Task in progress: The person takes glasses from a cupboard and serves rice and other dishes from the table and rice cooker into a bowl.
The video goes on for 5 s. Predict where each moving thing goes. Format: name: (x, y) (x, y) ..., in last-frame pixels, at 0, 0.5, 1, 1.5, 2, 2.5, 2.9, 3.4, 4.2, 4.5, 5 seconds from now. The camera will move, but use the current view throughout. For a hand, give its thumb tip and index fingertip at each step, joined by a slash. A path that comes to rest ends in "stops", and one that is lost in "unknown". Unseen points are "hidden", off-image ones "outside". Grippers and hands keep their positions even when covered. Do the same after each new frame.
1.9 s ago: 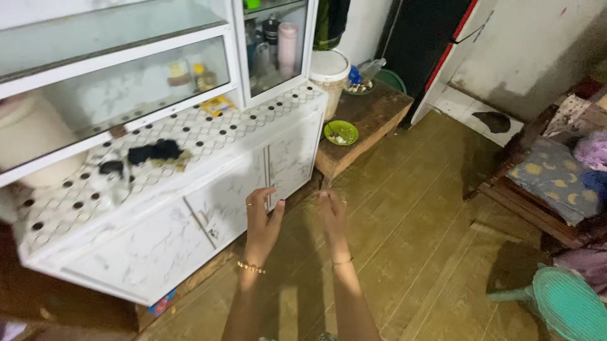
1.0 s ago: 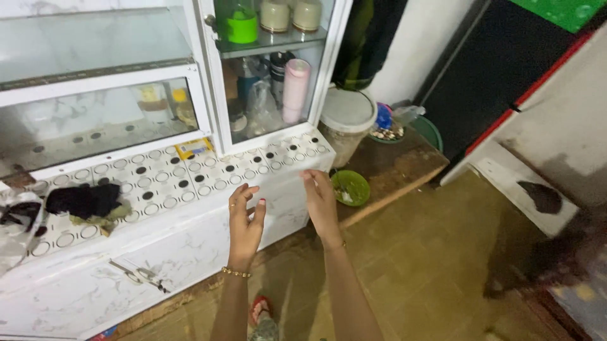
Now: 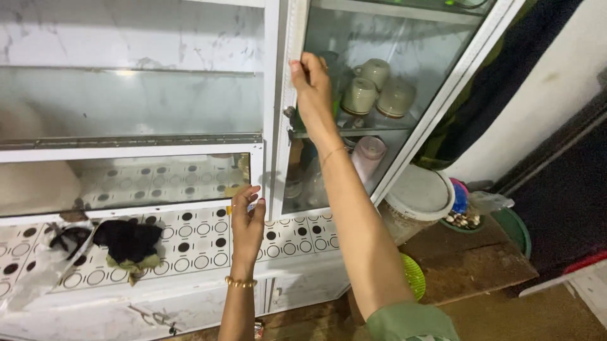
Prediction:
white-framed glass cupboard door: (370, 99) (421, 133) (511, 174) (493, 103) stops
clear blender jar with green base: (314, 86) (314, 86) (314, 86) (314, 86) (314, 78) (319, 67) stops
clear patterned glass mug: hidden hidden hidden hidden hidden (271, 47) (279, 50) (281, 35) (328, 98) (313, 108) (282, 123)
left hand: (262, 203)/(260, 189) (316, 202)/(314, 188) (322, 194)/(321, 180) (311, 170)/(310, 154) (308, 109)/(301, 92) (300, 100)/(288, 84) (301, 103)/(294, 88) (297, 107)/(291, 94) (312, 119)/(316, 117) (302, 130)/(311, 127) (274, 146)/(281, 143)
right hand: (294, 61)/(292, 61) (458, 160)/(437, 152) (509, 222)/(523, 220) (349, 90)/(352, 81) (306, 68)/(321, 42) (273, 65)/(273, 46) (272, 80)/(264, 42) (281, 63)/(269, 25) (340, 102)/(341, 83) (331, 71)/(331, 59) (275, 17)/(283, 19)

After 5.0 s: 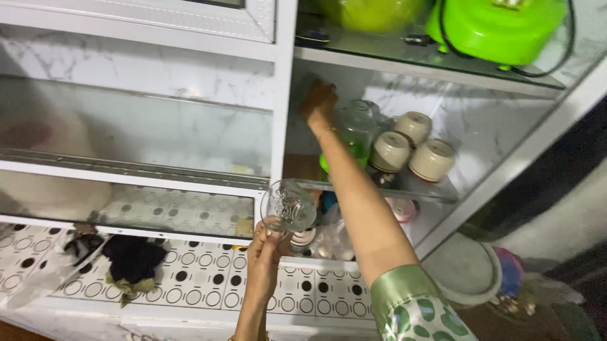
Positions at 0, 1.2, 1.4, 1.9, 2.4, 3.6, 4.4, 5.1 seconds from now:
clear patterned glass mug: (288, 206) (304, 209) (307, 216) (315, 233) (278, 239) (221, 235) (257, 223) (238, 262)
clear patterned glass mug: (311, 93) (370, 139) (381, 159) (341, 265) (307, 281) (241, 285) (272, 264) (253, 313)
clear patterned glass mug: hidden (304, 129) (304, 129) (304, 129) (304, 129) (290, 113) (327, 130) (298, 213)
left hand: (274, 231)/(284, 228) (292, 235)/(301, 241) (300, 240)/(306, 250) (284, 239)/(308, 249) (291, 265)/(285, 247) (215, 270)/(224, 254) (252, 246)/(259, 229) (223, 300)/(239, 268)
right hand: (307, 84)/(317, 85) (391, 159)/(391, 155) (411, 178)/(409, 170) (357, 233)/(347, 236) (315, 248)/(307, 253) (273, 116)/(282, 112) (330, 148)/(331, 140) (316, 225)/(312, 220)

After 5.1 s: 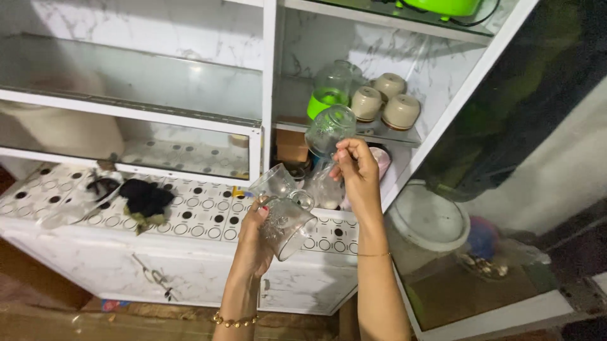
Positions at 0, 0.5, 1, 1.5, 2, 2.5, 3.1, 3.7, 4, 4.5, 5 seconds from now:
clear patterned glass mug: (274, 184) (156, 236) outside outside hidden hidden hidden hidden hidden hidden hidden
clear patterned glass mug: (285, 227) (181, 289) outside outside hidden hidden hidden hidden hidden hidden hidden
clear patterned glass mug: (331, 131) (225, 166) (6, 258) outside outside hidden hidden hidden hidden hidden hidden
left hand: (264, 209)/(273, 193) (142, 279)/(160, 252) outside outside unknown
right hand: (340, 151)/(337, 148) (237, 191)/(234, 188) (10, 302)/(10, 297) outside unknown

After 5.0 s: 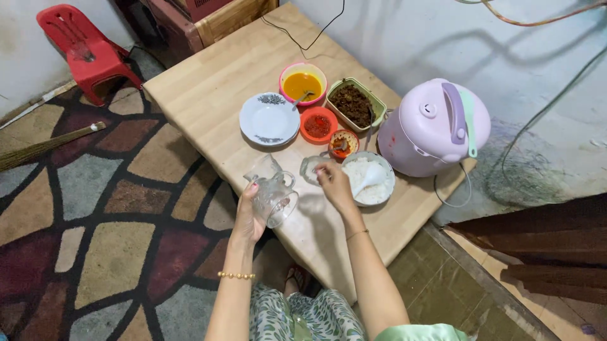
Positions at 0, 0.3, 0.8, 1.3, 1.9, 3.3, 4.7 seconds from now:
clear patterned glass mug: (265, 171) (266, 169) (279, 176) (297, 183) (330, 179) (314, 188) (314, 188)
clear patterned glass mug: (275, 202) (270, 196) (273, 206) (282, 207) (298, 191) (323, 179) (293, 197)
clear patterned glass mug: (314, 170) (302, 172) (307, 181) (294, 176) stops
left hand: (255, 186)/(267, 177) (255, 164)/(265, 161) (272, 156)/(281, 156) (289, 152)/(299, 157) (307, 142)/(312, 147) (333, 160)/(337, 141) (333, 159)/(333, 142)
right hand: (320, 170)/(319, 168) (300, 168)/(302, 165) (316, 170)/(317, 170) (322, 162)/(322, 163) (333, 143)/(346, 145) (341, 148)/(336, 141) (380, 179)/(388, 177)

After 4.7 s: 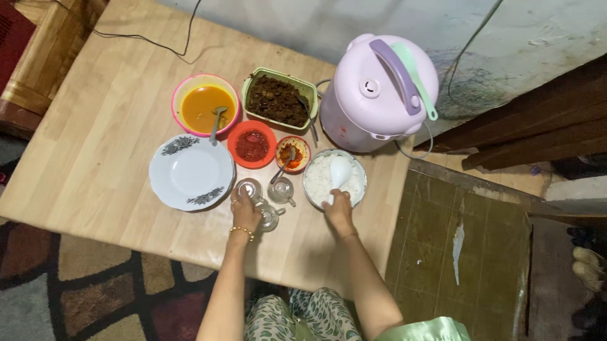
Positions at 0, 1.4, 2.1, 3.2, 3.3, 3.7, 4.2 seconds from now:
metal serving spoon: (307, 112) (307, 112) (232, 91) (236, 100) (247, 100) (246, 101) (220, 93)
left hand: (255, 207)/(242, 185) (202, 169)/(203, 158) (191, 101)/(192, 91) (195, 109)/(198, 109) (195, 112)/(200, 114) (199, 114)/(201, 114) (201, 118)/(204, 117)
right hand: (326, 201)/(333, 193) (279, 157)/(287, 144) (235, 95)/(235, 87) (245, 112)/(239, 93) (254, 107)/(247, 89) (254, 110)/(251, 95) (226, 99)/(220, 84)

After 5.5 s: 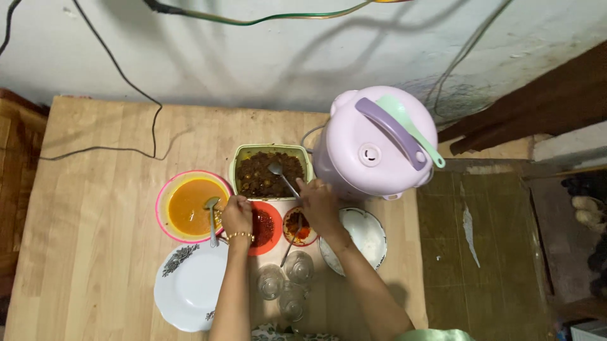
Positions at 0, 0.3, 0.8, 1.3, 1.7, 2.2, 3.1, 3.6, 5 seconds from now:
metal serving spoon: (283, 177) (295, 177) stops
mint green rice paddle: (408, 126) (395, 115) (396, 117) (392, 111) (450, 98) (495, 40) (371, 132) (359, 184) (365, 145)
lilac rice cooker lid: (382, 140) (382, 140) (382, 140) (382, 140) (394, 121) (410, 83) (349, 54) stops
left hand: (243, 202)/(243, 199) (287, 200)/(285, 193) (353, 191)/(352, 180) (394, 146)/(377, 130) (404, 132)/(393, 120) (329, 86)/(339, 63) (298, 172)/(292, 160) (296, 170)/(292, 159) (302, 168)/(298, 156)
right hand: (305, 196)/(299, 180) (409, 138)/(414, 126) (408, 130)/(410, 120) (406, 132)/(408, 120) (450, 141)/(445, 121) (464, 82)/(476, 53) (378, 139)/(385, 144) (365, 179)/(358, 179) (354, 140)/(348, 137)

